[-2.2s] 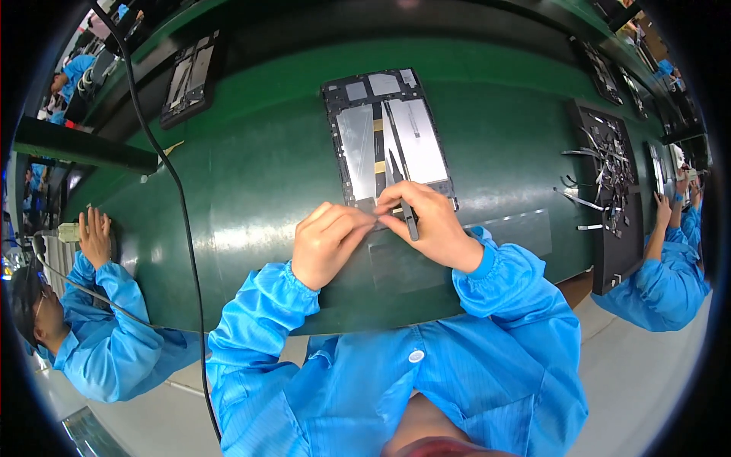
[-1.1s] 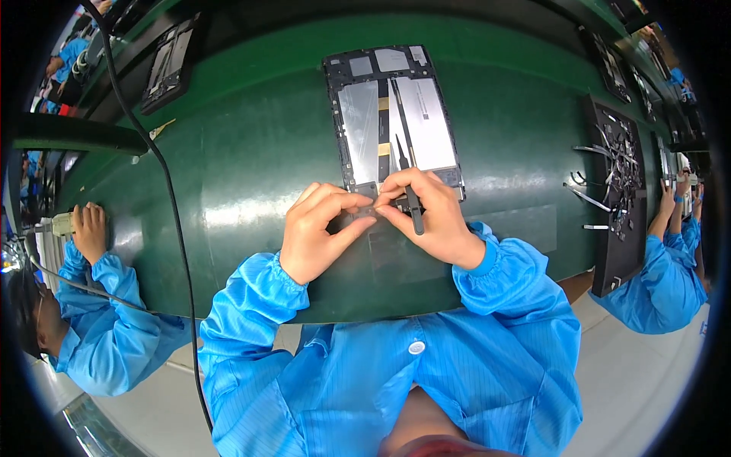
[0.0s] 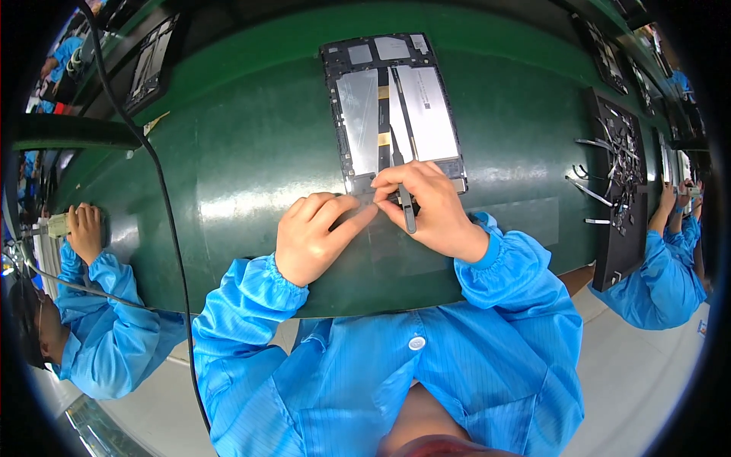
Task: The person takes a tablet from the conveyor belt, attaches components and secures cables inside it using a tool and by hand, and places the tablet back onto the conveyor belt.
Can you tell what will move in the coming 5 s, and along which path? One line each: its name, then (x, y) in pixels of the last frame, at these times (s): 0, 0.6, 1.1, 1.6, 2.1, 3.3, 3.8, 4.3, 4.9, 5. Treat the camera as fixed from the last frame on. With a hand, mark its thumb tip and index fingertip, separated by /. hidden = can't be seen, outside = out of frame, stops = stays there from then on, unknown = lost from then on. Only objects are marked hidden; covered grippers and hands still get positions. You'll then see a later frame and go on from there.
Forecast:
black tweezers: (404, 197) (407, 191) (436, 201) (439, 196) (431, 211) (414, 227) (434, 170) (396, 143) stops
small black tape strip: hidden hidden hidden hidden hidden (385, 252) (392, 212) (375, 200) stops
left hand: (349, 223)/(366, 210) (342, 231)/(372, 209) (354, 225)/(372, 206) (351, 226)/(374, 206) (346, 230)/(368, 208) (363, 274)/(385, 262) (359, 256)/(382, 248) (345, 226)/(360, 209) stops
right hand: (383, 205)/(378, 183) (387, 203)/(381, 181) (420, 203)/(403, 184) (420, 197)/(409, 187) (408, 215)/(398, 201) (395, 237)/(406, 230) (417, 170)/(422, 166) (376, 149)/(383, 152) (371, 153)/(377, 154) (371, 153)/(377, 154)

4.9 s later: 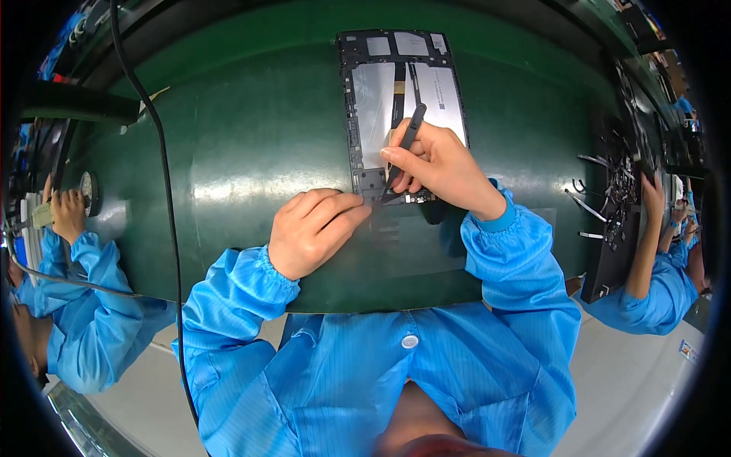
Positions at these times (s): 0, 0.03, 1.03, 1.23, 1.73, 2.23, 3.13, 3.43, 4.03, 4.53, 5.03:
opened black tablet with silver panel: (402, 107) (402, 107) (402, 107) (402, 107) (402, 107) (401, 117) outside stops
black tweezers: (404, 146) (404, 147) (440, 162) (437, 163) (437, 163) (448, 161) (475, 134) (468, 135) (461, 133) stops
left hand: (346, 225)/(363, 207) (345, 225)/(363, 207) (349, 227)/(375, 210) (348, 227)/(376, 211) (348, 225)/(380, 207) (356, 221)/(379, 206) outside unknown
right hand: (383, 152)/(388, 153) (383, 152)/(387, 153) (419, 166)/(426, 164) (419, 166)/(425, 166) (416, 166)/(425, 167) (427, 160)/(433, 163) (462, 121)/(458, 109) (455, 120)/(452, 109) (447, 122)/(447, 108) stops

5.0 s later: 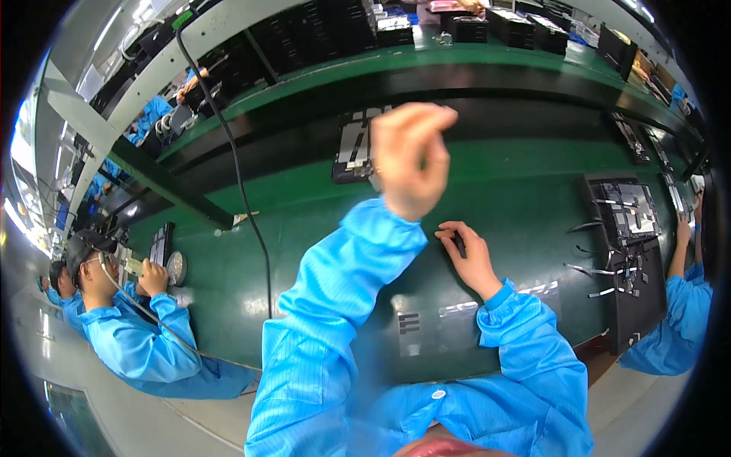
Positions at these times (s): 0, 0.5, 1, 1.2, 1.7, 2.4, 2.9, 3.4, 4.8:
left hand: (429, 135)/(442, 115) (432, 208)/(425, 181) (413, 268)/(414, 238) (407, 285)/(410, 255) (411, 283)/(413, 256) (406, 284)/(408, 257) (403, 284)/(408, 258) (402, 286)/(407, 260) (396, 284)/(403, 260)

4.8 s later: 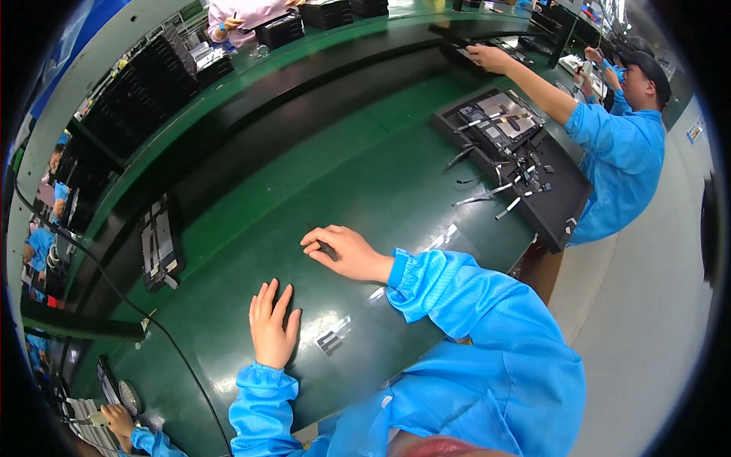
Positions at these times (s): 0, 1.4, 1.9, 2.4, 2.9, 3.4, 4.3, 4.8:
black tweezers: (324, 248) (324, 245) (323, 270) (321, 280) (323, 279) (336, 263) (333, 245) (332, 244)
right hand: (312, 254)/(308, 243) (312, 255)/(308, 244) (313, 282)/(304, 266) (314, 299)/(303, 284) (318, 292)/(307, 277) (327, 278)/(312, 264) (332, 260)/(311, 237) (331, 258)/(311, 236)

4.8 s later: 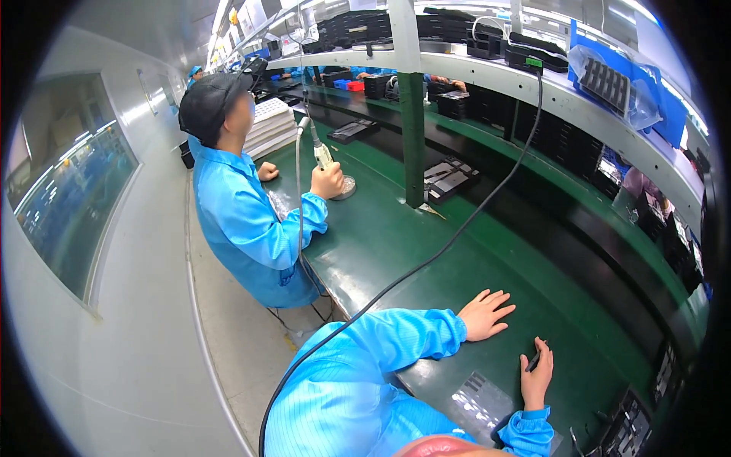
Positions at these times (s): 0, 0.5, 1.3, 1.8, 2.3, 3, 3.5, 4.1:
left hand: (503, 326)/(512, 308) (328, 408)/(325, 423) outside outside (493, 332)/(490, 320) (439, 315)/(440, 308) (402, 328)/(403, 321) (352, 316)/(358, 327)

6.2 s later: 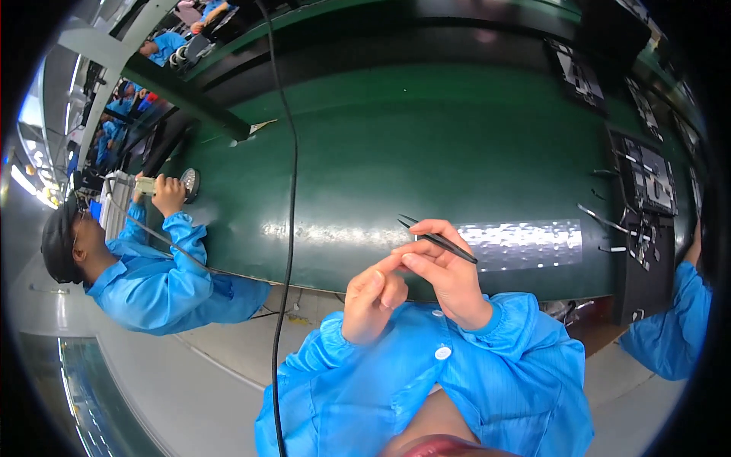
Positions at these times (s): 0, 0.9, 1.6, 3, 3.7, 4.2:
black tweezers: (440, 240) (427, 258) (398, 255) (583, 204) (573, 97) (557, 128)
opened black tablet with silver panel: (574, 73) (574, 73) (574, 73) (574, 73) (540, 62) (511, 107)
left hand: (373, 274)/(400, 245) (369, 282)/(389, 273) (339, 279)/(354, 268) (455, 182)/(459, 181) (515, 101)/(516, 71) (487, 122)/(470, 107)
right hand: (410, 255)/(416, 226) (401, 276)/(397, 252) (376, 278)/(369, 253) (555, 220)/(565, 187) (566, 91)/(579, 93) (550, 129)/(556, 121)

